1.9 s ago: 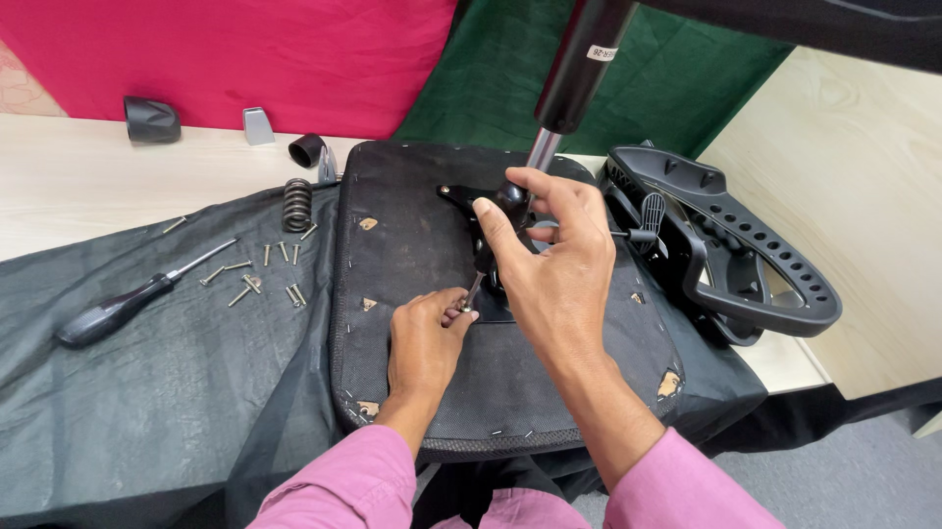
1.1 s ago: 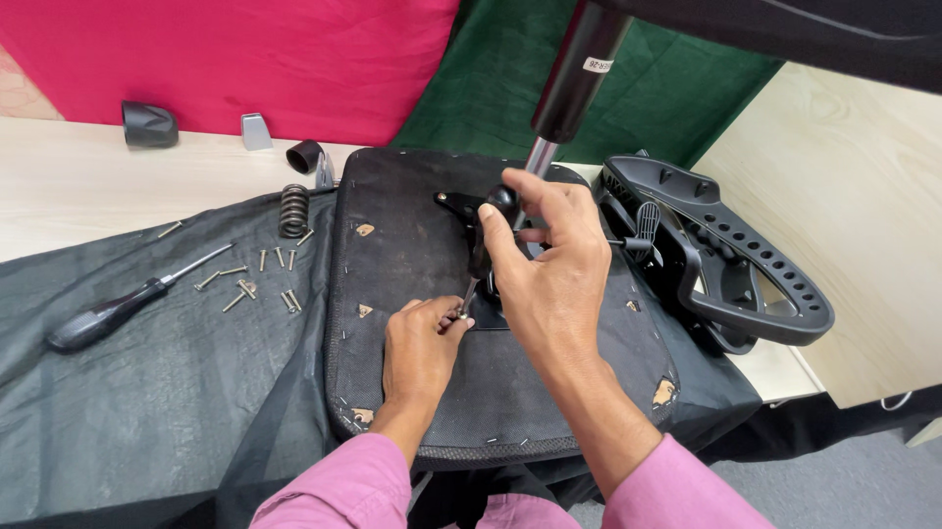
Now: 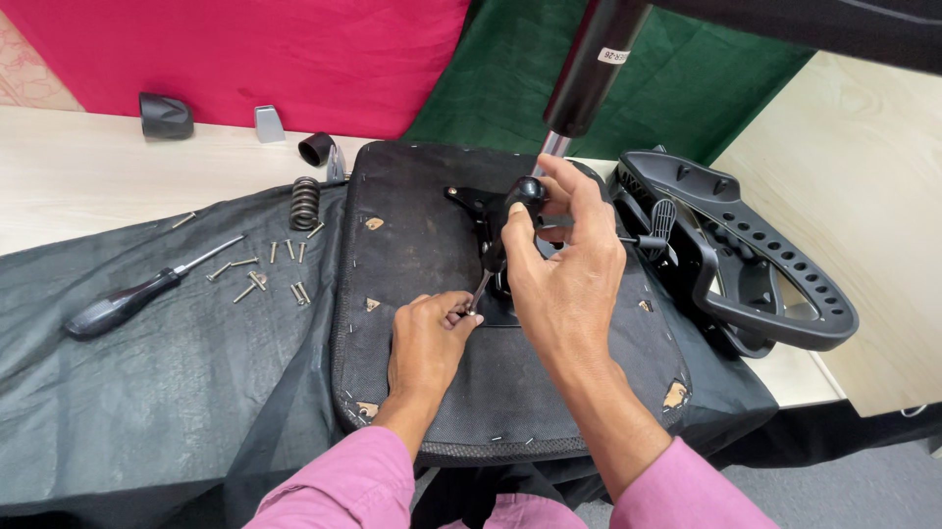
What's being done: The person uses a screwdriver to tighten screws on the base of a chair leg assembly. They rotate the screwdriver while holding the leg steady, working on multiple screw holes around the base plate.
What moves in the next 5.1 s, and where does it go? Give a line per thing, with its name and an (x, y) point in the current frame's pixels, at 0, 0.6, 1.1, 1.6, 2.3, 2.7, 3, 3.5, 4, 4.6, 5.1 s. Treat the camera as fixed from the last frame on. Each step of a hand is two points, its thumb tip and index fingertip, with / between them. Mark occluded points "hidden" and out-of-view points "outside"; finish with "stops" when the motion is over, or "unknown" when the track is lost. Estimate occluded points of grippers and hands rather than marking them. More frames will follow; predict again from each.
right hand: (516, 209)/(542, 160) (501, 204)/(525, 169) (510, 202)/(521, 158) (500, 203)/(524, 169) (503, 193)/(525, 167) (508, 186)/(524, 162) (507, 195)/(534, 167) (517, 199)/(540, 157) (514, 199)/(528, 166) (514, 192)/(533, 150) (514, 206)/(529, 168)

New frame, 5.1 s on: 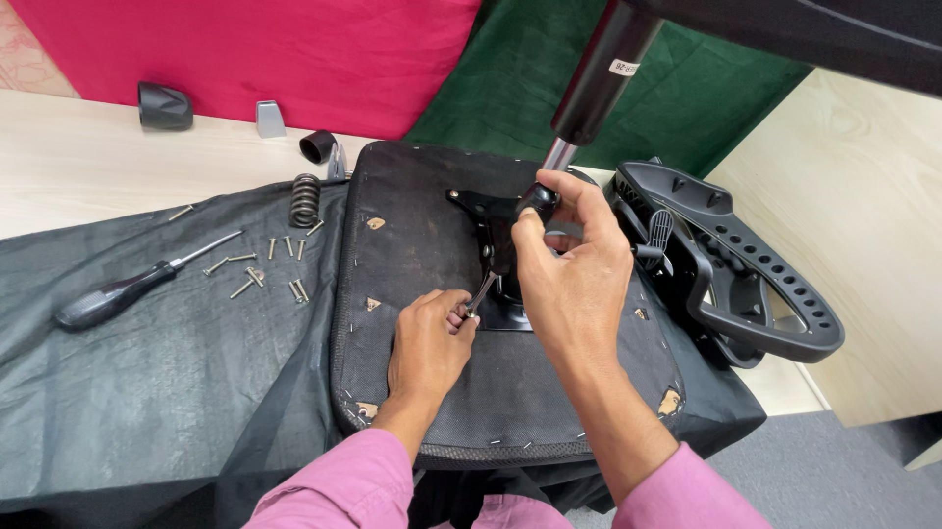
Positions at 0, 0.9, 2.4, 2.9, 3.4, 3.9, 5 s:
right hand: (525, 211)/(540, 174) (504, 207)/(538, 176) (517, 211)/(540, 180) (521, 220)/(541, 179) (503, 215)/(543, 184) (522, 214)/(548, 184) (506, 217)/(536, 185)

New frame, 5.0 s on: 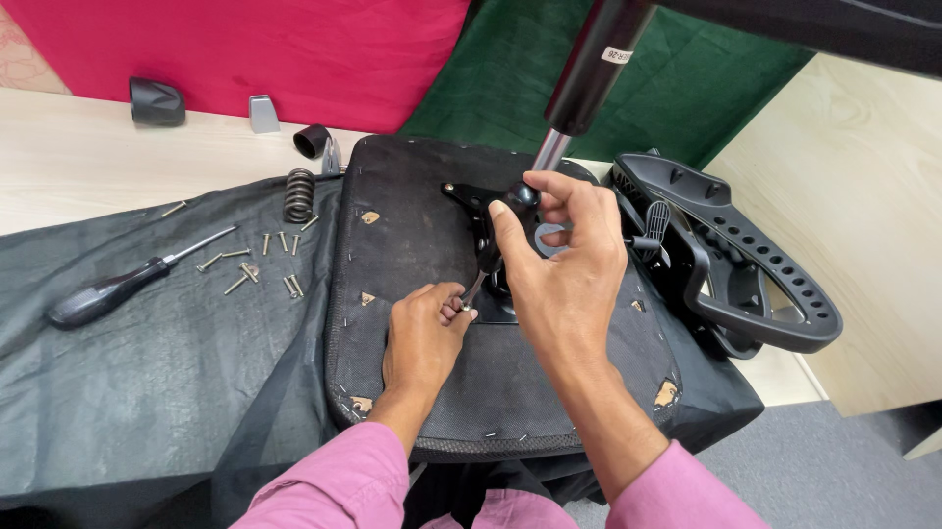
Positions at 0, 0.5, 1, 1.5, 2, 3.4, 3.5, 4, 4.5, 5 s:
right hand: (500, 208)/(530, 175) (515, 205)/(529, 165) (492, 199)/(516, 166) (502, 192)/(524, 168) (503, 206)/(531, 154) (521, 204)/(543, 185) (509, 202)/(546, 183) (502, 194)/(528, 176) (513, 191)/(528, 168) (497, 193)/(527, 170)

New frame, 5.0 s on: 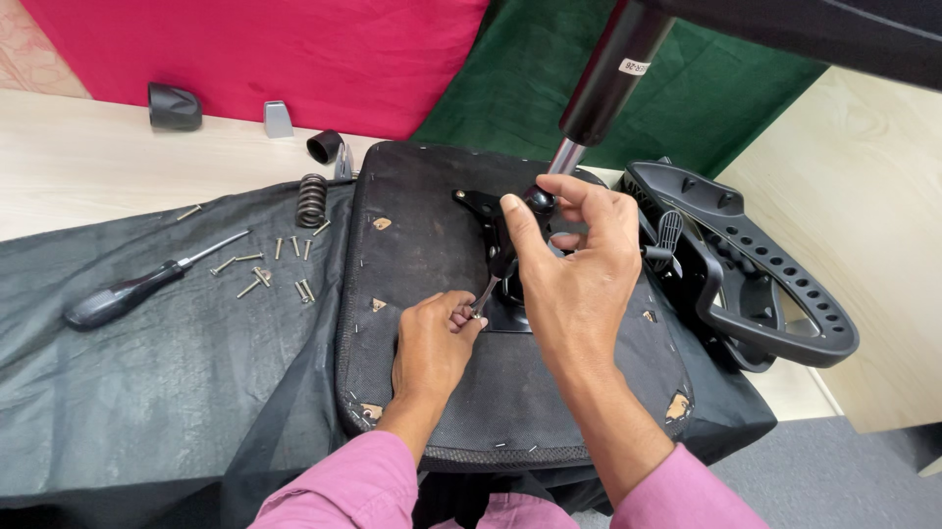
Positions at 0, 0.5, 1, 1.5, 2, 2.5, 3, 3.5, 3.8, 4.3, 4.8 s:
right hand: (513, 203)/(543, 181) (522, 196)/(549, 188) (527, 205)/(543, 187) (523, 213)/(543, 185) (510, 206)/(534, 183) (510, 204)/(537, 184) (517, 192)/(545, 170) (522, 206)/(544, 180) (515, 196)/(542, 183) (515, 200)/(547, 174) (537, 203)/(544, 181)

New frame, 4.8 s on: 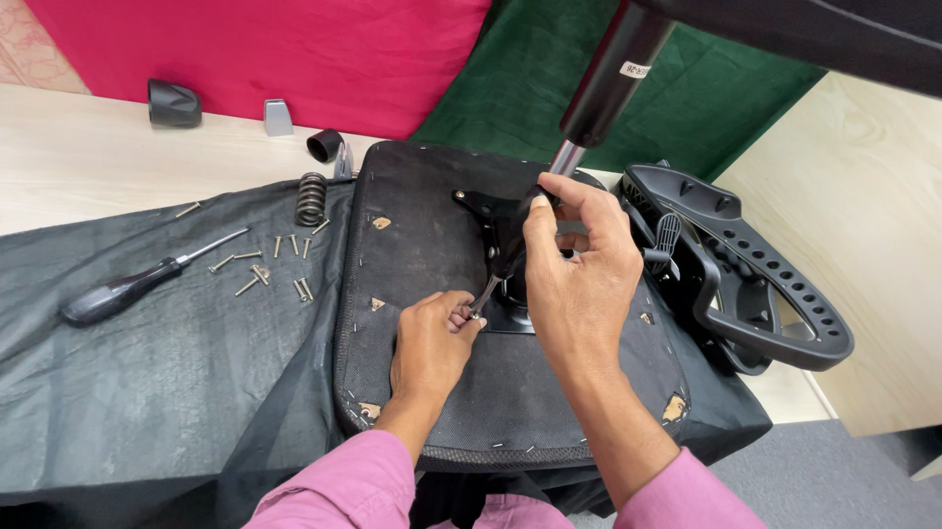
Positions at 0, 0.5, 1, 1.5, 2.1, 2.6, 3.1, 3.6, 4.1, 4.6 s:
right hand: (535, 202)/(542, 180) (513, 207)/(539, 182) (512, 202)/(541, 186) (521, 196)/(548, 167) (508, 206)/(535, 181) (534, 197)/(544, 173) (522, 215)/(534, 182) (494, 221)/(530, 187) (505, 211)/(537, 180) (524, 210)/(537, 179)

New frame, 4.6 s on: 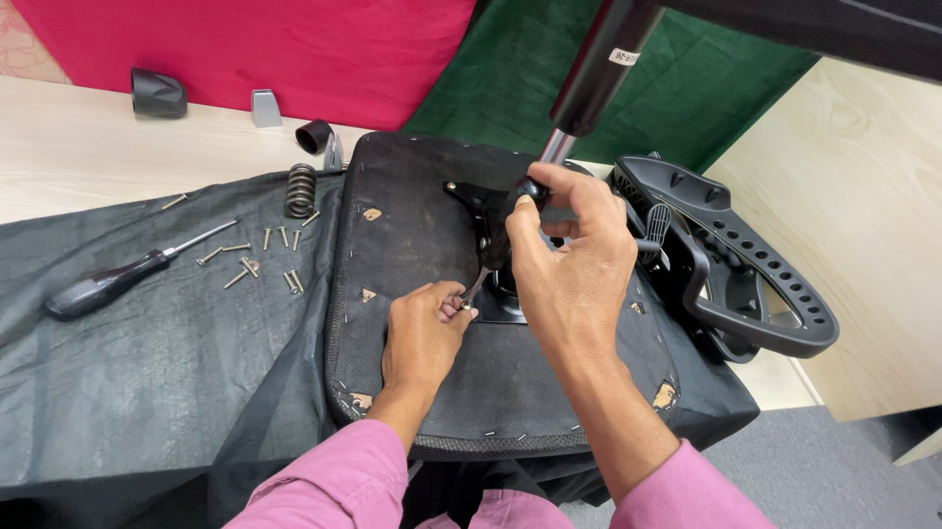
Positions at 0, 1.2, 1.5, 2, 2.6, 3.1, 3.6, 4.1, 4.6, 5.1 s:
black-handled screwdriver: (500, 240) (501, 242) (506, 241) (537, 239) (572, 239) (572, 234) (584, 223) (634, 242) (665, 246) (649, 250)
small metal screw: (467, 307) (476, 307) (498, 313) (526, 316) (538, 295) (465, 282) (483, 271) (509, 254) stops
left hand: (473, 313)/(467, 294) (473, 314)/(466, 293) (479, 312)/(466, 290) (484, 310)/(468, 288) (477, 294)/(456, 279) (407, 285)/(405, 288) (467, 247)/(467, 254) (463, 245)/(459, 258) (558, 303)/(547, 298) (581, 307)/(567, 285)
right hand: (519, 199)/(532, 168) (500, 198)/(533, 168) (508, 198)/(528, 161) (542, 201)/(559, 169) (584, 203)/(609, 180) (578, 201)/(598, 176) (585, 207)/(620, 155) (615, 237)/(660, 178) (664, 233)/(701, 176) (647, 240)/(677, 184)

